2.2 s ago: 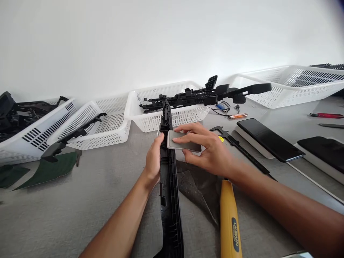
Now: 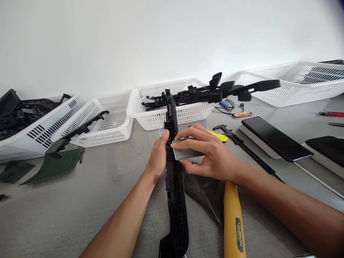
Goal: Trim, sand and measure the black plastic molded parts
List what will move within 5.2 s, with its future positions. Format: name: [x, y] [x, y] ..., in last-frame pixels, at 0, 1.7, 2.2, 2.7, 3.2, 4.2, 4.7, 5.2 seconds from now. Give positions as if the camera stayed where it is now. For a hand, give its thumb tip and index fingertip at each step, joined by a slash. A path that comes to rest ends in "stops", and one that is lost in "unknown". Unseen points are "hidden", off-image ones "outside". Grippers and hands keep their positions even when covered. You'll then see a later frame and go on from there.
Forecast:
long black plastic molded part: [173, 162] hidden [175, 146] [177, 147] [175, 145] [177, 146] [179, 146] [179, 145]
white and gray sanding block: [188, 149] [185, 156] [191, 142] [194, 150] [190, 157] [191, 154] [187, 162] [191, 153]
right hand: [183, 157]/[173, 149] [181, 165]/[168, 159] [184, 145]/[175, 136] [180, 140]/[191, 146] [177, 145]/[192, 151] [181, 140]/[195, 147] [176, 148]/[197, 150] [177, 145]/[198, 147]

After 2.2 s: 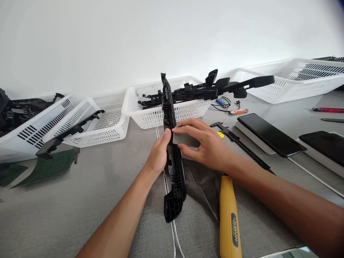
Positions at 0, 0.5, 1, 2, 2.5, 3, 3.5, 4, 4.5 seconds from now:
white and gray sanding block: [188, 140] [190, 148] [186, 155] [187, 152] [183, 160] [188, 151] [186, 150] [184, 152] [180, 148]
left hand: [170, 127]/[180, 135] [173, 128]/[175, 148] [172, 127]/[172, 146] [174, 127]/[172, 147] [177, 127]/[172, 148] [178, 128]/[171, 149] [169, 126]/[171, 144] [167, 126]/[171, 144] [162, 125]/[170, 137]
right hand: [180, 143]/[171, 134] [176, 138]/[188, 144] [173, 143]/[189, 149] [177, 139]/[191, 146] [172, 147]/[193, 148] [173, 143]/[195, 145] [175, 140]/[193, 145] [174, 140]/[188, 146] [173, 156]/[175, 153]

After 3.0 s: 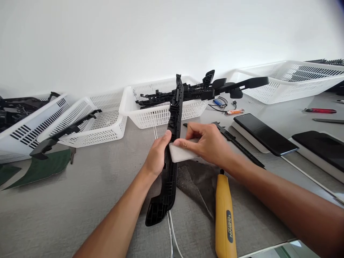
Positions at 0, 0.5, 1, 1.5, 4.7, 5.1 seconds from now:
long black plastic molded part: [173, 143] [169, 145] [169, 143] [164, 142] [166, 142] [164, 139]
white and gray sanding block: [185, 151] [183, 151] [181, 152] [177, 148] [178, 148] [180, 152]
left hand: [175, 128]/[169, 149] [166, 126]/[169, 145] [164, 126]/[169, 144] [160, 125]/[168, 137] [160, 131]/[163, 138] [159, 127]/[161, 140]
right hand: [170, 144]/[192, 145] [173, 140]/[190, 145] [171, 141]/[186, 146] [170, 156]/[172, 153] [172, 154]/[174, 148] [173, 160]/[173, 154]

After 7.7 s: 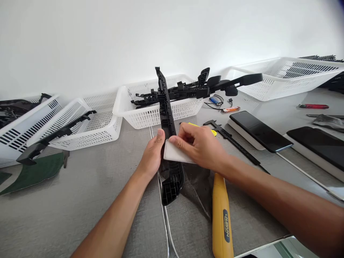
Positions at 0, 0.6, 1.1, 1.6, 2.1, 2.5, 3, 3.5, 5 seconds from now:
long black plastic molded part: [168, 133] [169, 133] [169, 133] [169, 133] [176, 136] [175, 134] [176, 134] [175, 134] [170, 133]
white and gray sanding block: [179, 152] [180, 153] [181, 151] [181, 152] [184, 144] [182, 147] [185, 141] [183, 146] [182, 147]
left hand: [165, 128]/[167, 147] [165, 127]/[167, 147] [165, 128]/[167, 147] [166, 129]/[168, 148] [175, 130]/[177, 149] [174, 130]/[174, 150] [175, 130]/[172, 152] [173, 129]/[171, 151] [169, 128]/[169, 148]
right hand: [171, 138]/[186, 145] [169, 140]/[186, 147] [172, 136]/[189, 144] [171, 136]/[189, 144] [176, 128]/[191, 138] [174, 130]/[191, 139] [177, 127]/[192, 137] [173, 130]/[190, 139] [172, 132]/[189, 141]

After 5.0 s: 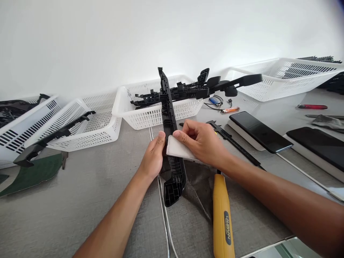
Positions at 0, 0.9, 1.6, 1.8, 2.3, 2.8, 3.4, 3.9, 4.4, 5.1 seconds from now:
long black plastic molded part: [170, 134] [169, 135] [169, 134] [169, 134] [168, 134] [169, 134] [159, 132] [164, 133] [165, 134] [167, 134]
white and gray sanding block: [182, 148] [182, 147] [181, 152] [183, 147] [181, 152] [187, 133] [172, 157] [177, 142] [176, 149] [177, 142]
left hand: [168, 129]/[168, 149] [168, 128]/[168, 148] [165, 128]/[173, 145] [166, 127]/[174, 144] [164, 128]/[174, 143] [163, 129]/[174, 135] [154, 122]/[160, 141] [158, 127]/[168, 140] [162, 127]/[171, 141] [166, 127]/[167, 147]
right hand: [172, 132]/[189, 141] [171, 133]/[189, 142] [169, 137]/[188, 143] [171, 133]/[189, 141] [169, 136]/[188, 143] [186, 115]/[194, 125] [171, 168]/[168, 158] [168, 151]/[174, 140] [168, 157]/[171, 144] [166, 149]/[172, 137]

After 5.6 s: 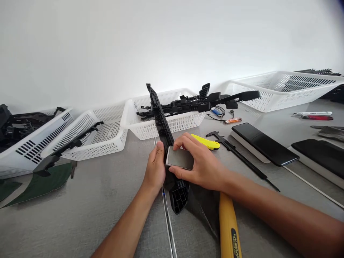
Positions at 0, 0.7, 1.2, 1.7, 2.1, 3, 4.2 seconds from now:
long black plastic molded part: [167, 145] [172, 145] [169, 146] [169, 146] [169, 146] [174, 147] [176, 139]
white and gray sanding block: [180, 158] [181, 156] [183, 150] [188, 145] [189, 149] [187, 165] [188, 161]
left hand: [162, 139]/[171, 152] [170, 140]/[173, 157] [167, 139]/[172, 156] [164, 139]/[176, 150] [164, 139]/[176, 150] [169, 140]/[180, 143] [171, 143]/[176, 153]
right hand: [172, 165]/[176, 153] [172, 164]/[175, 152] [174, 157]/[177, 148] [180, 145]/[181, 143] [183, 135]/[196, 149] [172, 166]/[194, 164] [173, 159]/[196, 160]

